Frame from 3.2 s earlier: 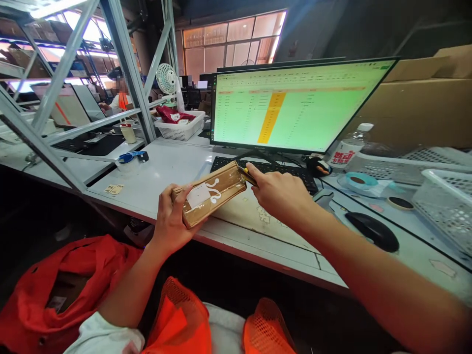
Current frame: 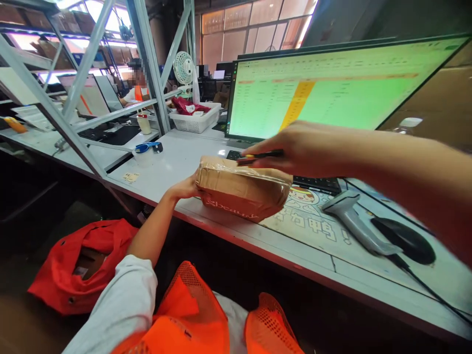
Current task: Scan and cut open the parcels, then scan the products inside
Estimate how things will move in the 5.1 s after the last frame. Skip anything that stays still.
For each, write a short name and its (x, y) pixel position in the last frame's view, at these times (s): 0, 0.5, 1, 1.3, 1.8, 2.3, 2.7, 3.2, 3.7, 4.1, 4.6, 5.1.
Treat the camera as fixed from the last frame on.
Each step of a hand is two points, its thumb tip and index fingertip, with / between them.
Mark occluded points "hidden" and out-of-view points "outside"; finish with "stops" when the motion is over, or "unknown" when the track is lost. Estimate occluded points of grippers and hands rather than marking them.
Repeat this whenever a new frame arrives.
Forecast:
brown cardboard parcel: (242, 191) (245, 195) (242, 186) (244, 189) (242, 187) (251, 183) (246, 184) (252, 184) (248, 183) (248, 184) (241, 183) (279, 194)
black and yellow utility knife: (260, 157) (243, 167) (289, 208) (314, 229) stops
left hand: (212, 199)/(214, 182) (213, 199)/(218, 182) (214, 193)/(217, 171) (216, 200)/(215, 169) (240, 183)/(238, 165) (235, 178)/(239, 179) (251, 212)/(242, 198) (240, 182)/(240, 183) (210, 187)/(212, 177) (218, 192)/(215, 176) (211, 192)/(210, 173) unknown
right hand: (252, 169)/(245, 161) (235, 179)/(231, 175) unknown

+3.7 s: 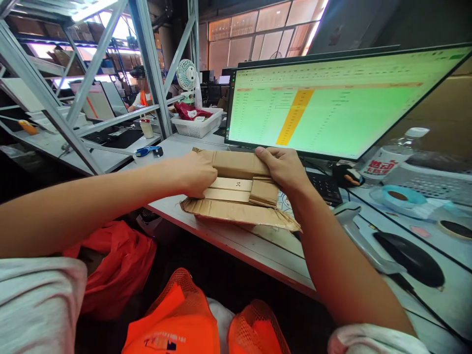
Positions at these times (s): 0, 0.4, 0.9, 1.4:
brown cardboard parcel: (237, 192) (238, 192) (231, 192) (271, 203)
right hand: (252, 149)/(258, 164) (256, 147)/(262, 165) (329, 214)/(295, 183) (318, 234)/(325, 217)

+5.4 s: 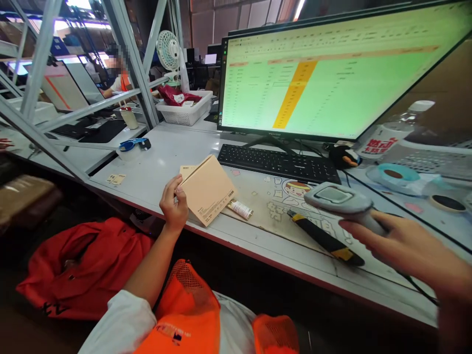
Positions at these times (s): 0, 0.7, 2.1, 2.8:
grey barcode scanner: (345, 205) (339, 208) (340, 223) (340, 223)
flat beige product box: (209, 190) (226, 202) (261, 262) (255, 254)
left hand: (178, 188)/(182, 178) (188, 203)/(195, 193) (245, 246)/(249, 230) (214, 243)/(213, 230)
right hand: (337, 220)/(342, 224) (333, 211)/(344, 214) (307, 258)/(312, 255) (280, 286)/(283, 249)

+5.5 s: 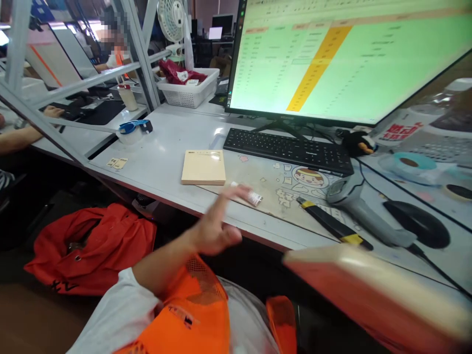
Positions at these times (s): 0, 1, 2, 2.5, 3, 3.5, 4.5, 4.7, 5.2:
grey barcode scanner: (363, 209) (363, 209) (363, 209) (363, 209) (363, 209) (363, 209) (339, 191) (337, 189) (338, 206)
flat beige product box: (204, 167) (203, 183) (218, 187) (247, 217) hidden hidden hidden hidden hidden
small white-capped bottle: (249, 196) (249, 196) (249, 196) (249, 196) (249, 196) (252, 193) (266, 181) (261, 179) (266, 180)
black computer mouse: (417, 223) (417, 223) (417, 223) (417, 223) (417, 223) (445, 218) outside stops
left hand: (240, 230)/(248, 193) (189, 208)/(194, 190) (205, 178)/(204, 174) (222, 195)/(198, 154) (226, 188)/(225, 180) (240, 195)/(245, 189) (253, 180)/(265, 174) (252, 179)/(261, 172) (254, 178)/(268, 173)

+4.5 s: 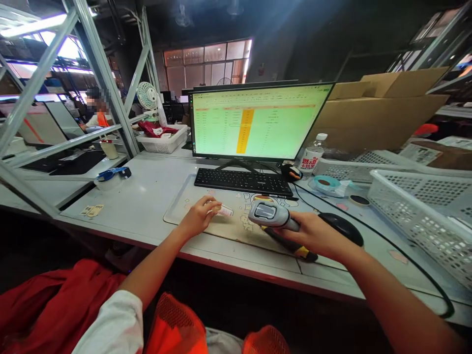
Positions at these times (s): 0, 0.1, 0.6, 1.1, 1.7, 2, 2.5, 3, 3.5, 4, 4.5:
grey barcode scanner: (276, 212) (273, 210) (275, 223) (278, 218) (291, 215) stops
small white-capped bottle: (223, 210) (220, 209) (225, 210) (225, 207) (207, 204) (205, 207) (199, 204) stops
black computer mouse: (344, 227) (344, 227) (344, 227) (344, 227) (327, 219) (338, 224) stops
left hand: (214, 211)/(223, 205) (214, 210)/(220, 204) (216, 210)/(225, 204) (218, 207)/(223, 200) (209, 207)/(212, 196) (210, 210)/(209, 198) (204, 204)/(200, 193) (270, 190)/(272, 185) (280, 193)/(279, 186) stops

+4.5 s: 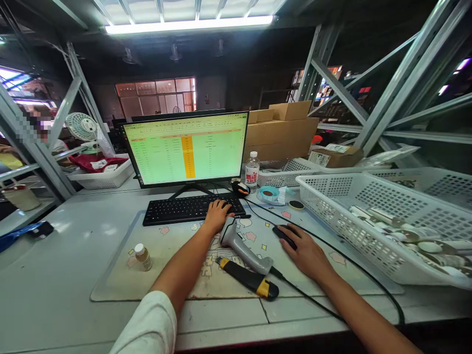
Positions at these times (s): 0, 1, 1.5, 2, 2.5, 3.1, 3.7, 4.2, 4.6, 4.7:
small white-capped bottle: (143, 257) (143, 257) (143, 257) (143, 257) (143, 257) (145, 258) (215, 258) hidden hidden hidden
left hand: (233, 213)/(231, 206) (222, 196)/(225, 194) unknown
right hand: (282, 238)/(277, 227) (280, 238)/(277, 226) (277, 240)/(274, 227) (276, 239)/(274, 227) (276, 238)/(274, 224) (277, 237)/(279, 225) (220, 269)/(231, 260) (266, 230)/(268, 236) outside/(168, 351) outside/(170, 352)

